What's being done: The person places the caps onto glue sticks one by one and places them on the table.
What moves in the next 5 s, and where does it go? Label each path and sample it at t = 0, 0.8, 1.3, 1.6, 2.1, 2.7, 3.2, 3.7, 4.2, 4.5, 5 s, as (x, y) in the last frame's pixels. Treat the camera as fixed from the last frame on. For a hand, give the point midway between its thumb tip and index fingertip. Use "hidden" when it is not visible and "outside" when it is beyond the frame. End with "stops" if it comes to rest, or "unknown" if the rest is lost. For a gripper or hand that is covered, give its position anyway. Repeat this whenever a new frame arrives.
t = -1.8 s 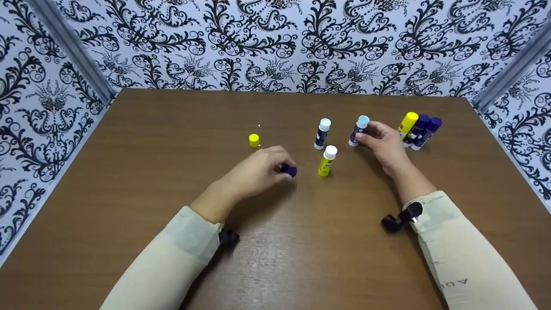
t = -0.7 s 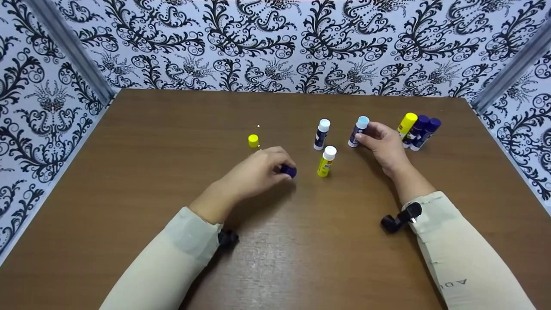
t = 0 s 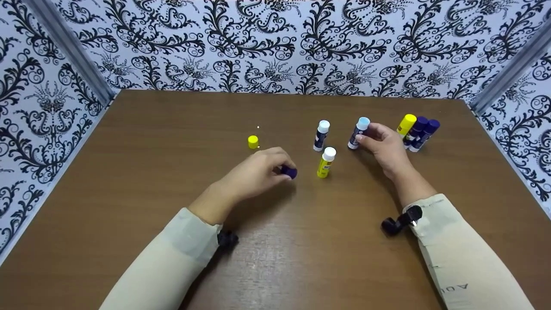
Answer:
dark blue glue stick cap: (290, 172) (291, 170) (292, 168) (292, 166) (293, 162) (293, 157) (293, 155) (295, 156) (297, 156) (299, 159) (300, 163)
dark blue glue stick: (358, 133) (362, 131) (361, 130) (360, 130) (356, 133) (345, 142) (336, 153) (327, 163) (321, 169) stops
left hand: (294, 176) (294, 173) (296, 171) (296, 170) (297, 168) (297, 162) (298, 161) (300, 161) (301, 163) (303, 165) (305, 168)
right hand: (361, 132) (362, 130) (362, 128) (362, 128) (357, 130) (345, 141) (334, 152) (324, 164) (319, 172) (318, 175) (318, 178)

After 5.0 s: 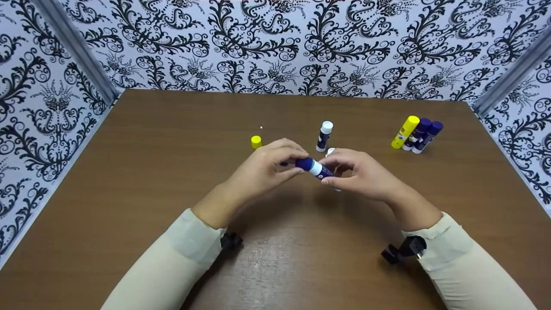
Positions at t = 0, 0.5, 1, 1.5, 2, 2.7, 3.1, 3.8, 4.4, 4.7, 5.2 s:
dark blue glue stick cap: (304, 164) (305, 168) (306, 171) (307, 173) (308, 173) (308, 173) (308, 173) (311, 167) (319, 153) (323, 148) (332, 139)
dark blue glue stick: (325, 174) (326, 175) (327, 176) (328, 176) (328, 177) (328, 177) (328, 176) (331, 173) (337, 161) (340, 159) (347, 150)
left hand: (308, 168) (309, 172) (310, 174) (312, 176) (312, 177) (312, 176) (312, 176) (315, 171) (316, 154) (309, 146) (293, 137)
right hand: (321, 178) (321, 181) (320, 182) (319, 183) (319, 181) (319, 181) (320, 181) (321, 178) (329, 167) (334, 162) (341, 154)

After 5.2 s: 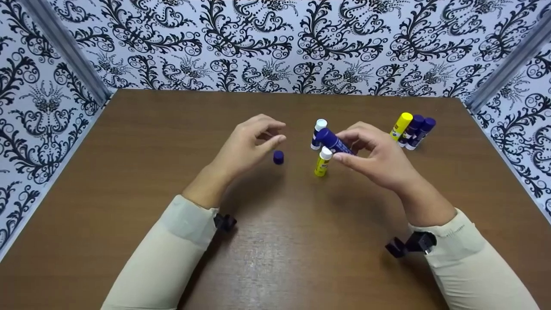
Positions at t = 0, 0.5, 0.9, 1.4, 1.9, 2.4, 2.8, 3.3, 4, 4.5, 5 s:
dark blue glue stick cap: (325, 137) (348, 117) (375, 99) (408, 85) (446, 84) (459, 97) (457, 106) (451, 116) (441, 123) stops
dark blue glue stick: (341, 147) (358, 138) (380, 123) (407, 110) (438, 108) (448, 118) (445, 126) (438, 134) (428, 139) stops
left hand: (287, 135) (276, 132) (268, 130) (262, 130) (261, 130) (262, 134) (262, 136) (260, 138) (260, 143) (257, 145) (255, 145)
right hand: (335, 152) (354, 133) (377, 117) (408, 104) (442, 101) (452, 112) (450, 121) (444, 129) (434, 137) stops

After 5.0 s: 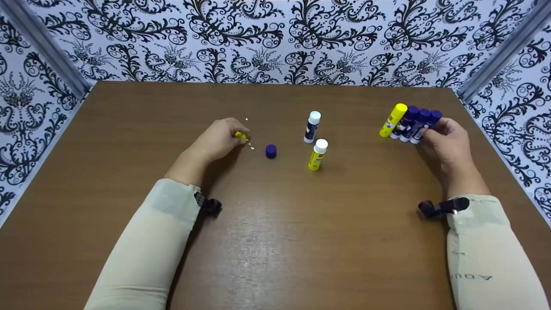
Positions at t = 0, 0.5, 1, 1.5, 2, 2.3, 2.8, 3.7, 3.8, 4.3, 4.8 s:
yellow glue stick cap: (241, 136) (241, 136) (242, 135) (241, 133) (241, 133) (243, 132) (243, 133) (250, 136) (252, 136) (255, 136) (258, 137)
left hand: (247, 139) (247, 139) (248, 136) (248, 134) (248, 133) (249, 134) (250, 134) (254, 137) (255, 137) (259, 137) (263, 139)
right hand: (426, 130) (425, 130) (428, 126) (436, 119) (446, 112) (455, 108) (465, 99) (446, 92) (442, 92) (422, 96) (402, 101)

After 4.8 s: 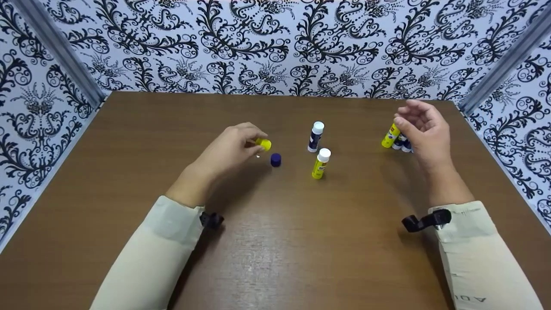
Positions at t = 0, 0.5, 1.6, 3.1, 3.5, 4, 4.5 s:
yellow glue stick cap: (264, 144) (268, 146) (277, 151) (285, 158) stops
left hand: (268, 147) (271, 149) (280, 153) (288, 159) stops
right hand: (402, 112) (382, 121) (341, 145) (321, 168) stops

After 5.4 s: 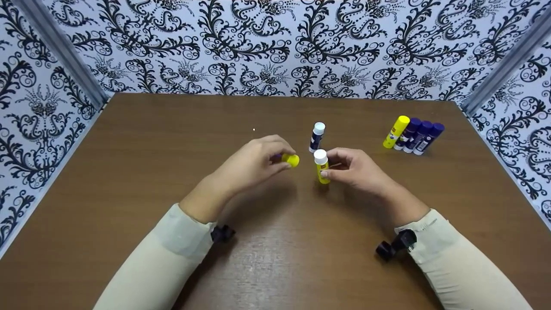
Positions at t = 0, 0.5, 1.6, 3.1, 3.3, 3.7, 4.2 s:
yellow glue stick cap: (292, 160) (295, 161) (301, 166) (303, 170) stops
yellow glue stick: (322, 167) (320, 170) (317, 180) (323, 175) stops
left hand: (295, 163) (298, 165) (305, 171) (307, 176) stops
right hand: (321, 170) (318, 173) (313, 183) (316, 179) stops

